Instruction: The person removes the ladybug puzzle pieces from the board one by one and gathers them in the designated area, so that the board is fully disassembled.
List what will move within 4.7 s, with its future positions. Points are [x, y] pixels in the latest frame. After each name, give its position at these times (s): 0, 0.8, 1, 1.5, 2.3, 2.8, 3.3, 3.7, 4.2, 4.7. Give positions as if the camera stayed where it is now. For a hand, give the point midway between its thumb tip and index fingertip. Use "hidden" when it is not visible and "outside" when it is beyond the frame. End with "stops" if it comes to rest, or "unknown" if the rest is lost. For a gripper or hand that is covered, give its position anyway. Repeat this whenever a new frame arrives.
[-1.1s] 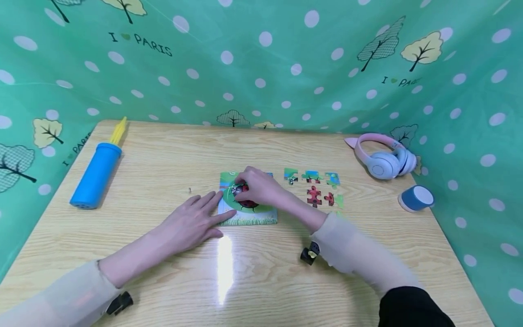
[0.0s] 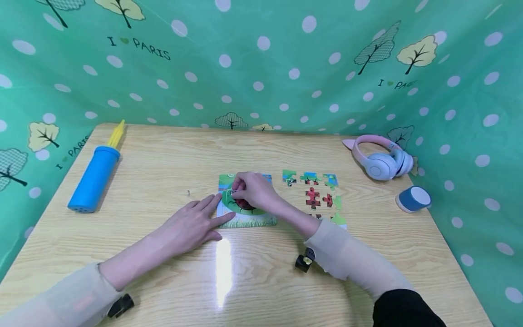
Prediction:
green puzzle piece with ladybug face: [230, 195] [248, 182] [267, 183] [288, 197] stops
left hand: [225, 228] [224, 228] [224, 228] [224, 228] [223, 228] [224, 227] [224, 228] [224, 228] [223, 228] [219, 218]
right hand: [229, 195] [250, 179] [267, 178] [287, 192] [289, 194] [290, 186] [271, 178] [236, 200] [224, 213] [224, 213]

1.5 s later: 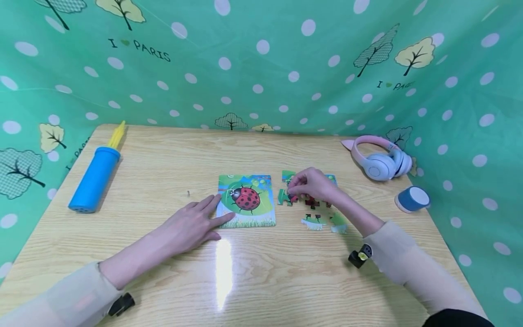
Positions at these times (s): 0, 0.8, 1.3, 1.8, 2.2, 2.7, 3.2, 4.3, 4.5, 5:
white and green corner puzzle piece with grass: [228, 222] [228, 222] [228, 222] [228, 222] [228, 222] [228, 222] [227, 218] [268, 204] [281, 208] [289, 220]
left hand: [223, 228] [223, 228] [224, 228] [224, 228] [223, 228] [223, 228] [219, 218] stops
right hand: [286, 192] [288, 194] [289, 186] [271, 179] [236, 200] [224, 213] [224, 213] [265, 196] [278, 201] [286, 213]

